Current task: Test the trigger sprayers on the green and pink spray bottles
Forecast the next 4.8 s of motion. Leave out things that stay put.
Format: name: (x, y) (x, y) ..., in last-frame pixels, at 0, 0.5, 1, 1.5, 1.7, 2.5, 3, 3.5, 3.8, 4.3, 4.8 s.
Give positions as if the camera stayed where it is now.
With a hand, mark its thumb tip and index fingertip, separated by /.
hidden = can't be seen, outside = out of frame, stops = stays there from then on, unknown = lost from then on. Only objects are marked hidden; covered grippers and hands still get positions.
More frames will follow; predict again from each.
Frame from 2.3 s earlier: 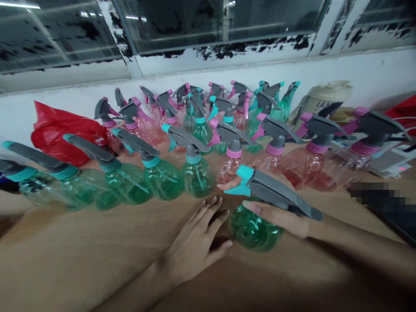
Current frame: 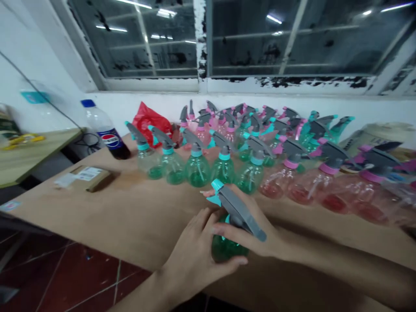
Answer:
green spray bottle with grey and teal trigger: (231, 232) (131, 222) (110, 178) (121, 167) (124, 164) (124, 155) stops
green spray bottle with grey and teal trigger: (148, 158) (148, 158) (148, 158) (145, 163) (143, 163) (145, 198) (249, 221) (314, 233) (310, 228) (319, 221) (314, 219)
left hand: (245, 262)/(233, 214) (137, 237)/(132, 209) (113, 184)/(106, 176) (121, 171)/(114, 160) (125, 168)/(118, 158) (148, 220)/(138, 187) (271, 257)/(249, 209) (351, 279)/(319, 220) (339, 273)/(309, 208) (302, 259)/(288, 199) (300, 257)/(287, 205)
right hand: (214, 227)/(209, 197) (133, 240)/(137, 179) (125, 135)/(137, 136) (129, 137)/(140, 142) (126, 137)/(138, 143) (111, 168)/(133, 175) (261, 225)/(247, 188) (322, 224)/(307, 194) (316, 206)/(309, 190) (319, 193)/(319, 200) (314, 197)/(313, 198)

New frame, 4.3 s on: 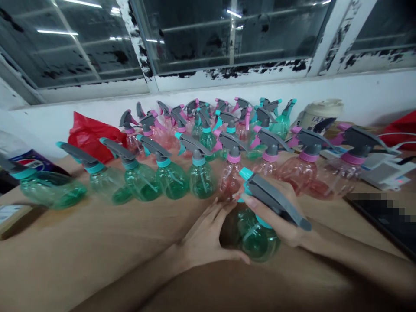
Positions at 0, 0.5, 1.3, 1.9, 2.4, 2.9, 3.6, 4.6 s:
left hand: (252, 270)/(239, 202) (250, 267)/(240, 207) (244, 265)/(235, 211) (240, 259)/(236, 212) (239, 261)/(235, 212) (233, 256)/(231, 214) (230, 239)/(229, 213) (227, 234)/(228, 211)
right hand: (245, 199)/(247, 206) (243, 203)/(244, 204) (243, 203)/(232, 192) (244, 202)/(244, 206) (243, 207)/(231, 187) (245, 204)/(233, 188) (244, 203)/(242, 201) (244, 206)/(237, 193)

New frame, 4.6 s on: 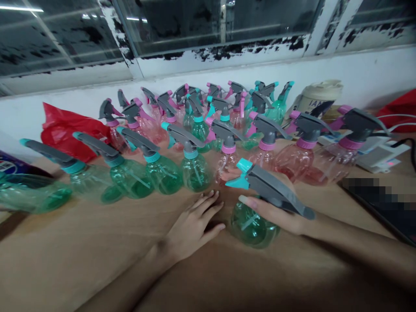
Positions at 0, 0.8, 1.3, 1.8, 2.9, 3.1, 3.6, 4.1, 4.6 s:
green spray bottle with grey and teal trigger: (255, 213) (261, 216) hidden hidden (258, 216) (258, 218) (209, 242) (67, 303) (35, 231)
green spray bottle with grey and teal trigger: (90, 179) (90, 179) (90, 179) (90, 179) (90, 179) (90, 179) (90, 179) (90, 179) (90, 189)
left hand: (223, 226)/(224, 204) (223, 223)/(223, 203) (223, 224)/(224, 203) (223, 224)/(224, 202) (222, 223)/(225, 201) (223, 224)/(225, 201) (217, 282)/(205, 216) outside/(86, 268) (40, 242)/(21, 225)
right hand: (240, 200)/(232, 187) (242, 205)/(241, 203) unknown

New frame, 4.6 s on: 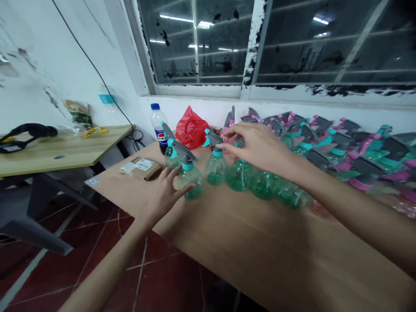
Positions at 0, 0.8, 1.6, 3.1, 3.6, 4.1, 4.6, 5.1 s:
green spray bottle with grey and teal trigger: (190, 176) (191, 161) (195, 154) stops
green spray bottle with grey and teal trigger: (216, 163) (216, 164) (245, 207) (357, 247) (379, 251) stops
left hand: (193, 184)/(185, 169) (192, 166)/(186, 153) (261, 236)/(246, 193) (361, 279)/(357, 219) (354, 280)/(348, 224) (353, 279)/(344, 224) (359, 280)/(343, 229) (360, 281)/(338, 229)
right hand: (221, 147)/(223, 141) (210, 136)/(214, 139) (252, 173)/(257, 174) (392, 217)/(383, 205) (413, 219)/(402, 220) (412, 227)/(405, 219) (410, 226)/(400, 218) (410, 223)/(401, 217)

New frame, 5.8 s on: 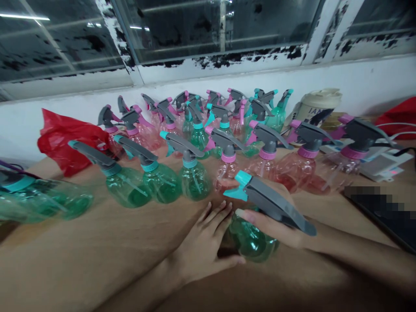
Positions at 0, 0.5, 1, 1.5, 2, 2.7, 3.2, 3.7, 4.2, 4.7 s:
left hand: (247, 268)/(236, 215) (247, 267)/(237, 214) (245, 262)/(235, 216) (243, 257)/(236, 215) unknown
right hand: (241, 216)/(229, 200) (241, 217)/(225, 190) (243, 205)/(239, 204) (244, 207)/(231, 190) (244, 208)/(229, 188) (243, 203)/(245, 204) (245, 209)/(232, 185) (244, 207)/(231, 185) (242, 203)/(238, 198) (247, 209)/(233, 187)

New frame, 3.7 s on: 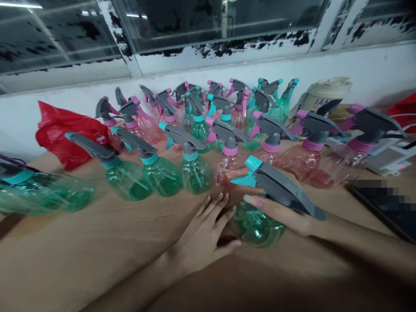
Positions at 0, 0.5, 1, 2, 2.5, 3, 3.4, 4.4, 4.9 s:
green spray bottle with grey and teal trigger: (259, 213) (260, 213) (260, 213) (82, 291) (81, 210) (84, 193) (80, 191) (83, 185) (83, 185)
green spray bottle with grey and teal trigger: (123, 175) (123, 175) (123, 175) (123, 175) (123, 182) (130, 183) (121, 190) (198, 228) (244, 223)
left hand: (241, 246)/(236, 208) (241, 246)/(236, 208) (242, 253)/(235, 200) (119, 293)/(98, 253) (87, 219)/(63, 205) (86, 198)/(70, 187) (87, 200)/(60, 182) (205, 270)/(190, 219) (261, 273)/(238, 205)
right hand: (246, 200)/(233, 178) (244, 196)/(240, 191) (249, 202)/(235, 180) outside/(37, 245) (59, 161)/(92, 145) (79, 159)/(101, 154) (59, 170)/(85, 164) (166, 282)/(162, 215) (223, 217)/(220, 201)

